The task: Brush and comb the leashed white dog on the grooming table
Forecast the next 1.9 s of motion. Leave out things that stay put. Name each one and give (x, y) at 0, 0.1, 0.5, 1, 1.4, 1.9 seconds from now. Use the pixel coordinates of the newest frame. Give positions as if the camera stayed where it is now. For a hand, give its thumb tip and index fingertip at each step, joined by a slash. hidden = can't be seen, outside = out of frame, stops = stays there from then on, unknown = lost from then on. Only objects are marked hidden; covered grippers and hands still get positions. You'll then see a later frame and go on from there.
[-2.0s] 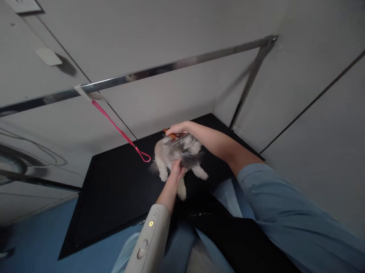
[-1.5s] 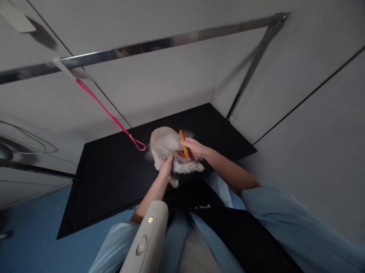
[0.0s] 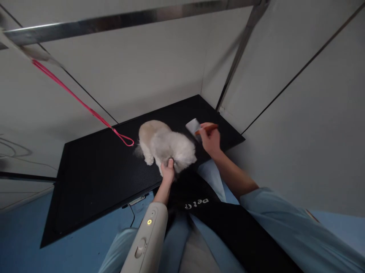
slicker brush with orange-brown handle: (200, 128) (194, 136) (186, 146) (180, 153) (184, 137) (179, 152)
right hand: (196, 134)/(196, 134) (193, 136)/(193, 136) (192, 138)/(192, 138) (186, 140)/(187, 140) (184, 136)/(185, 135) (184, 139)/(185, 139)

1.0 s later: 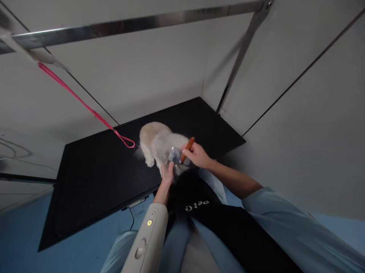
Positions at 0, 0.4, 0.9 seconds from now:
slicker brush with orange-brown handle: (182, 155) (186, 138) (180, 153)

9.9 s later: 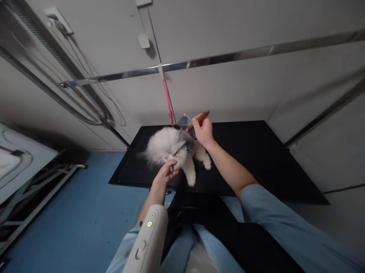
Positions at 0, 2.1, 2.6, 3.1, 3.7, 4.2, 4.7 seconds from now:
slicker brush with orange-brown handle: (191, 124) (195, 160) (210, 151) (219, 146) (194, 145) (195, 126) (195, 127)
fluffy white dog: hidden hidden (198, 146) (204, 151) (214, 163) (211, 156) (214, 162)
right hand: (187, 122)/(189, 123) (198, 156)/(200, 158) (210, 150)/(212, 151) (214, 155)/(216, 154) (198, 148)/(200, 145) (196, 140)/(197, 137) unknown

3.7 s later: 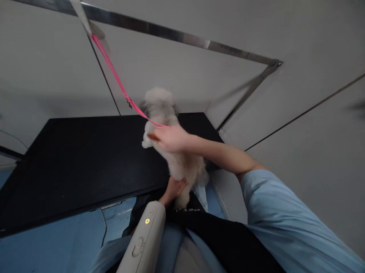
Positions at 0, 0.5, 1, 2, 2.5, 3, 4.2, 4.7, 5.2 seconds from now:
slicker brush with orange-brown handle: (154, 137) (153, 115) (153, 116) (155, 120) (157, 119) hidden (185, 156) (194, 145) (206, 149)
fluffy white dog: (175, 153) (171, 146) (175, 151) (173, 149) (173, 147) (171, 136) hidden hidden hidden
right hand: (159, 140)/(161, 136) (156, 131)/(156, 127) unknown

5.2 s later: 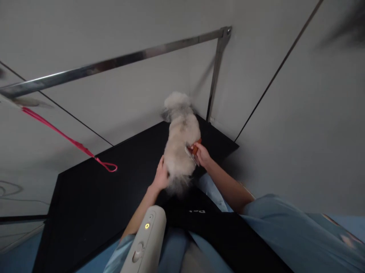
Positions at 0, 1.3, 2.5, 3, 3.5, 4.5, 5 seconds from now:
slicker brush with orange-brown handle: (193, 149) (196, 138) (186, 145) (174, 162) (161, 181) (169, 183) (177, 166)
fluffy white dog: hidden (173, 155) (171, 164) (169, 169) (175, 163) (175, 167) (174, 169)
right hand: (195, 141)/(195, 145) (187, 144)/(189, 144) (181, 149)/(183, 148) unknown

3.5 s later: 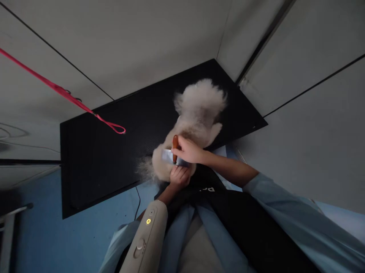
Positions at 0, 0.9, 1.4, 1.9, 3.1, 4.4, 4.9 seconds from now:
slicker brush with orange-brown handle: (172, 153) (181, 157) (194, 139) (183, 162) (182, 128) (175, 149) (169, 169)
fluffy white dog: (187, 133) (186, 137) (184, 140) (188, 135) (152, 126) (141, 145) (147, 142)
left hand: (188, 173)/(191, 167) (195, 177)/(199, 173) (204, 181)/(207, 178) (199, 170)/(200, 166) (170, 130)/(173, 132) (157, 159)/(162, 160) (158, 153)/(164, 154)
right hand: (177, 137)/(180, 134) (180, 145)/(184, 143) (190, 143)/(192, 139) (188, 157)/(189, 154) (190, 121)/(193, 118) (184, 149)/(181, 150) (177, 173)/(178, 171)

